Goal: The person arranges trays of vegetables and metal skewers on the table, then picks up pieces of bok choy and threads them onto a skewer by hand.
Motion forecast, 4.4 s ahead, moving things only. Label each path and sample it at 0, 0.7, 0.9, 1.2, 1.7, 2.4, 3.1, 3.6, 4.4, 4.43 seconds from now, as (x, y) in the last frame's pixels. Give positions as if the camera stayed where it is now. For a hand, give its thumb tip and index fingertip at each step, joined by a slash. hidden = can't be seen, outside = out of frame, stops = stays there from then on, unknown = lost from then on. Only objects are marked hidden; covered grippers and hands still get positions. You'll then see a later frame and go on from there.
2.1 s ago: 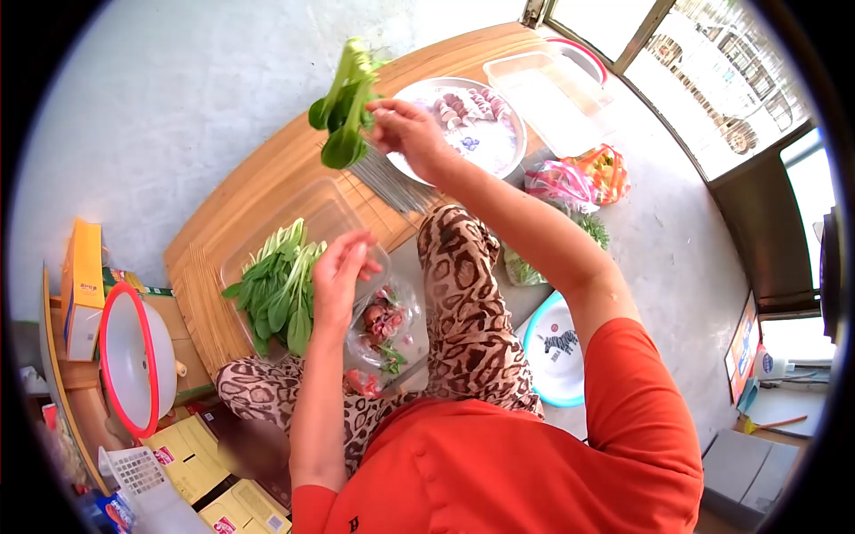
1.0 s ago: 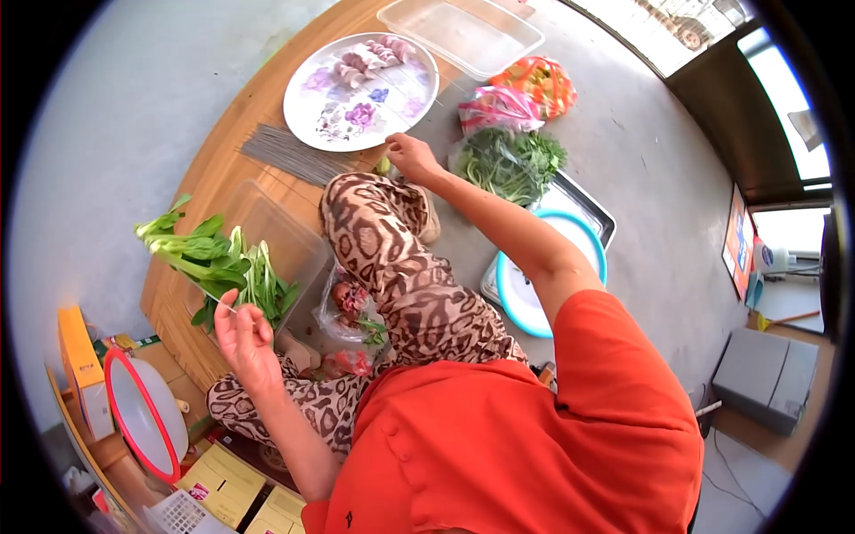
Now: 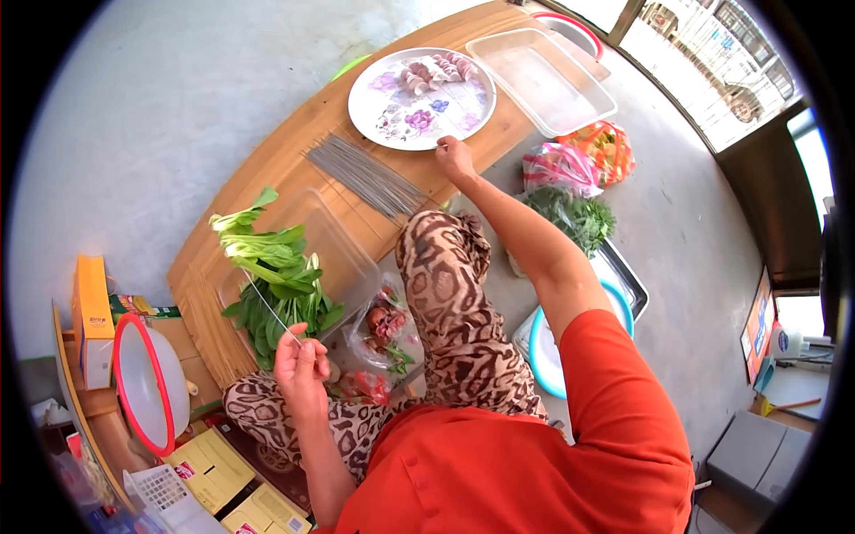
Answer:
skewer loaded with bok choy: (267, 250) (267, 249) (269, 251) (268, 259) (266, 273) (248, 289) hidden hidden (269, 261) (270, 262)
floral plate with meat skewers: (422, 99) (396, 75) stops
clear plastic tray: (541, 80) (541, 80) (542, 85) (552, 109) (542, 146) (458, 156) (445, 136) (465, 127) (426, 153) (423, 155)
left hand: (306, 340)/(302, 325) (305, 338)/(301, 324) (306, 340)/(303, 325) (306, 345)/(304, 329) (304, 352)/(303, 335) (295, 361)/(291, 343) unknown
right hand: (438, 148)/(438, 141) (515, 110)/(525, 87) (532, 131)/(539, 119) (566, 158)/(565, 159) (593, 211)/(590, 203) (530, 196)/(529, 189) (505, 173)/(509, 171) (536, 158)/(528, 155) (502, 166)/(497, 166) (502, 167)/(495, 167)

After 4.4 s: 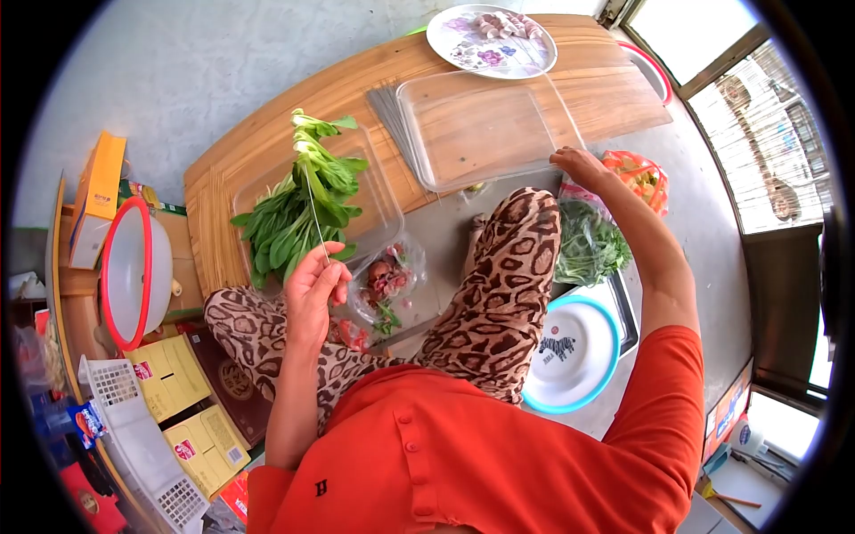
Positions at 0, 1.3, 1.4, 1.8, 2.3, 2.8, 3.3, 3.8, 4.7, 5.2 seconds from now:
skewer loaded with bok choy: (323, 167) (317, 132) (285, 153) (301, 131) (419, 106) (476, 122) (489, 123) (468, 125) (484, 123) (484, 123)
left hand: (337, 262)/(341, 246) (312, 257)/(319, 234) (301, 258)/(309, 238) (336, 224)/(341, 199) (385, 239)/(398, 229) (345, 266)/(352, 255) (348, 269)/(356, 260) (256, 240)/(275, 238) (275, 256)/(287, 257) (273, 262)/(284, 262)
right hand: (563, 166)/(558, 164) (556, 151)/(572, 154) (551, 154)/(567, 160) (422, 148)/(409, 144) (427, 142)/(410, 138) (541, 146)/(536, 149) (553, 155)/(556, 159) (451, 127)/(457, 126) (387, 213)/(395, 193) (397, 192)/(407, 188)

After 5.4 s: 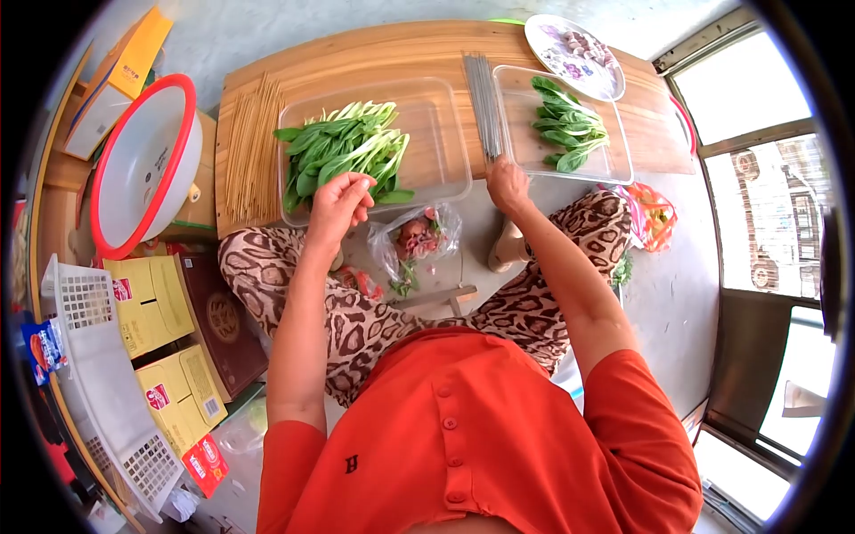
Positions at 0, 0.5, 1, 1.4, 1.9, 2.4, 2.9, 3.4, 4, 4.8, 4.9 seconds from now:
single metal skewer: hidden hidden hidden hidden hidden hidden hidden (477, 152) (473, 177) (423, 228) (434, 235)
left hand: (364, 181)/(374, 184) (373, 185)/(382, 188) (384, 188)/(391, 191) (396, 188)/(402, 191) (402, 191)/(407, 192) (410, 198)/(414, 198) (408, 202)/(409, 201) (408, 196)/(412, 196) (413, 201)/(412, 200) (434, 209)/(442, 212) (439, 224)/(446, 229)
right hand: (494, 167)/(499, 169) (490, 167)/(497, 169) (482, 166)/(493, 164) (475, 141)/(478, 119) (474, 137)/(481, 119) (477, 137)/(479, 117) (479, 144)/(484, 131) (480, 148)/(477, 145) (475, 189)/(476, 198) (454, 278)/(442, 269) (462, 233)/(455, 214)

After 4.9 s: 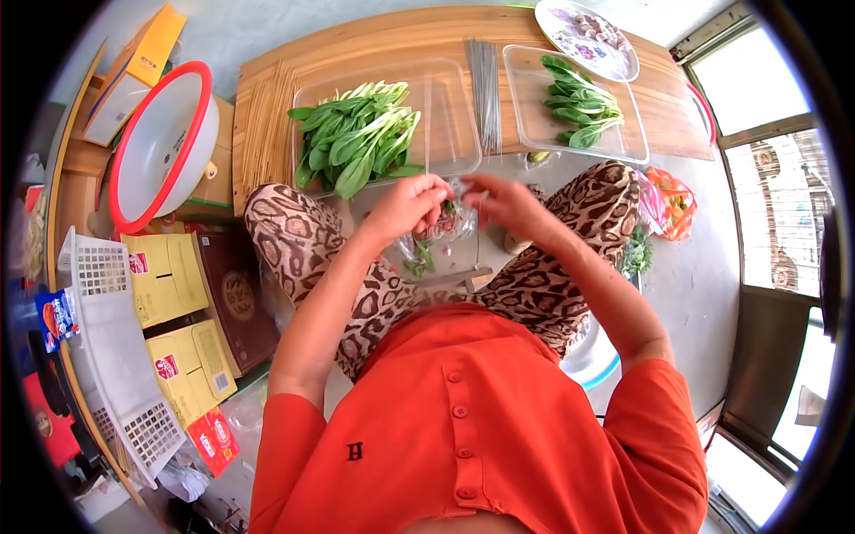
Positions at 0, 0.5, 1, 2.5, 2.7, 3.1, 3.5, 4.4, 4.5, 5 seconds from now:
single metal skewer: (440, 203) (505, 167) (497, 184) (471, 230) (472, 231) (473, 234) (476, 237) (516, 229) (520, 228) (507, 231)
small bok choy leaf: hidden hidden hidden (409, 175) (410, 176) (410, 176) (401, 178) (484, 184) (491, 184) (471, 181)
left hand: (443, 191)/(451, 197) (418, 124)/(417, 122) (393, 123)/(392, 115) (406, 131)/(402, 126) (406, 132)/(402, 128) (405, 133)/(400, 129) (408, 136)/(404, 128) (396, 117)/(394, 113) (393, 120)/(391, 117) (388, 127)/(388, 123)
right hand: (467, 200)/(461, 183) (509, 120)/(496, 119) (485, 138)/(473, 143) (444, 183)/(428, 187) unknown

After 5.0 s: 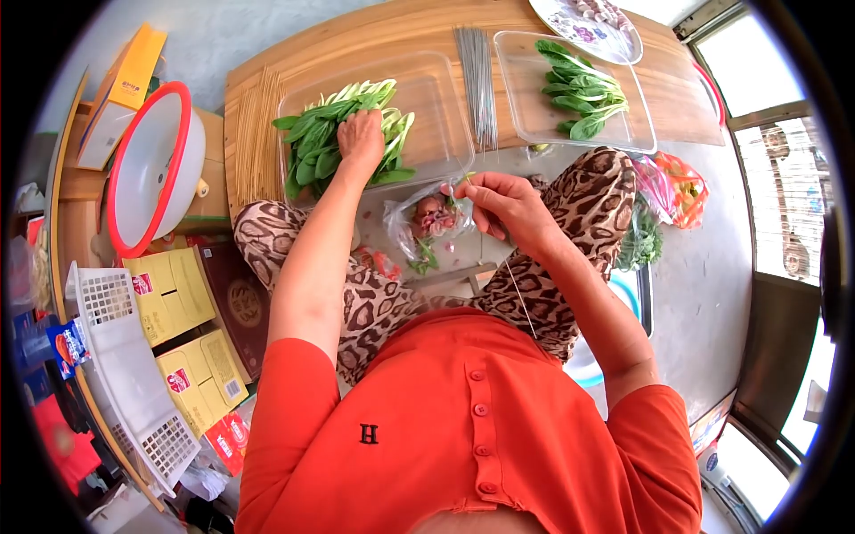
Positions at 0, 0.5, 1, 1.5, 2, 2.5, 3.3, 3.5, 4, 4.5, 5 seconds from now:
single metal skewer: (497, 243) (495, 234) (468, 229) (464, 237) (465, 240) (475, 245) (490, 226) (504, 214) (494, 214) (483, 213) (476, 230)
small bok choy leaf: (456, 191) (460, 184) (420, 186) (414, 194) (414, 197) (409, 207) (431, 180) (460, 167) (451, 169) (441, 172) (420, 193)
slender bok choy leaf: hidden (369, 130) (381, 178) (385, 189) (382, 192) (382, 212) (424, 188) (452, 175) (447, 176) (442, 177) (418, 199)
small bok choy head: hidden hidden hidden hidden hidden hidden hidden hidden (400, 131) (386, 139) (381, 164)
left hand: (375, 129)/(375, 126) (377, 100)/(383, 99) (371, 122)/(388, 112) (365, 131)/(390, 125) (366, 135)/(389, 127) (394, 153)/(406, 145) (325, 152)/(354, 162) (376, 116)/(389, 110) (412, 131)/(405, 121) (383, 107)/(396, 93) (354, 120)/(396, 113)
right hand: (472, 187)/(459, 198) (469, 181)/(457, 194) (440, 185)/(428, 194) (431, 191)/(421, 203) (431, 196)/(421, 206) (433, 190)/(421, 204) (462, 171)/(445, 181) (486, 162)/(469, 171) unknown

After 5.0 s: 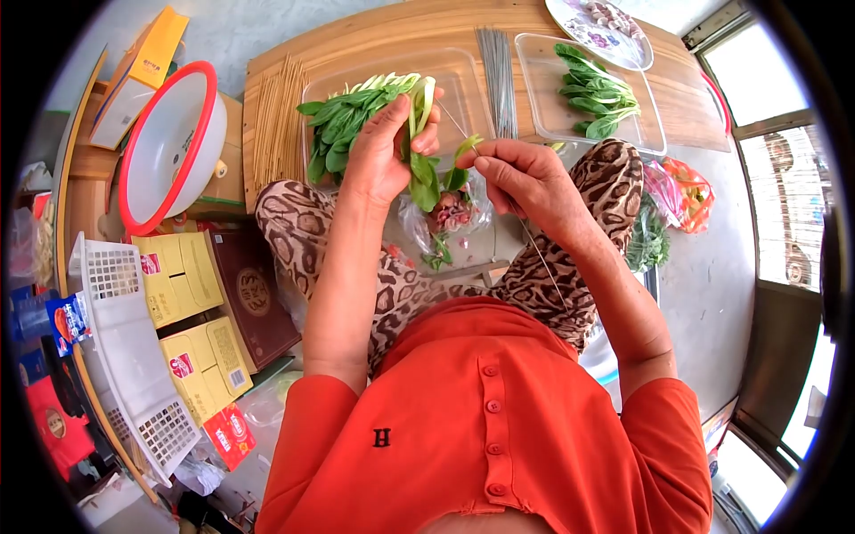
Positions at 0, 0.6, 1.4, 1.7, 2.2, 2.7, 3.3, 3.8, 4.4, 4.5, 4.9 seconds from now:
single metal skewer: (512, 204) (511, 212) (518, 215) (519, 216) (524, 215) (530, 218) (542, 213) (546, 216) (526, 206) (522, 206) (509, 206)
slender bok choy leaf: (458, 172) (453, 179) (457, 188) (457, 189) (464, 193) (439, 201) (512, 181) (507, 186) (474, 174) (471, 174) (461, 178)
small bok choy head: (421, 140) (419, 146) (410, 154) (411, 155) (440, 160) (445, 171) (513, 159) (512, 164) (478, 147) (473, 144) (457, 144)
left hand: (399, 95)/(436, 94) (398, 102)/(438, 99) (408, 121)/(430, 116) (413, 124)/(433, 115) (447, 135)/(461, 128) (448, 132)/(464, 126) (411, 98)/(411, 94) (408, 109)/(407, 107) (394, 77)/(393, 72) (393, 78)/(393, 72) (398, 89)/(398, 81)
right hand: (482, 160)/(465, 170) (481, 166)/(462, 177) (485, 181)/(472, 195) (486, 180)/(471, 194) (482, 162)/(463, 172) (494, 169)/(484, 179) (522, 165)/(509, 177) (525, 172)/(511, 182) (493, 155)/(479, 168) (487, 153)/(473, 165) (470, 154)/(459, 168)

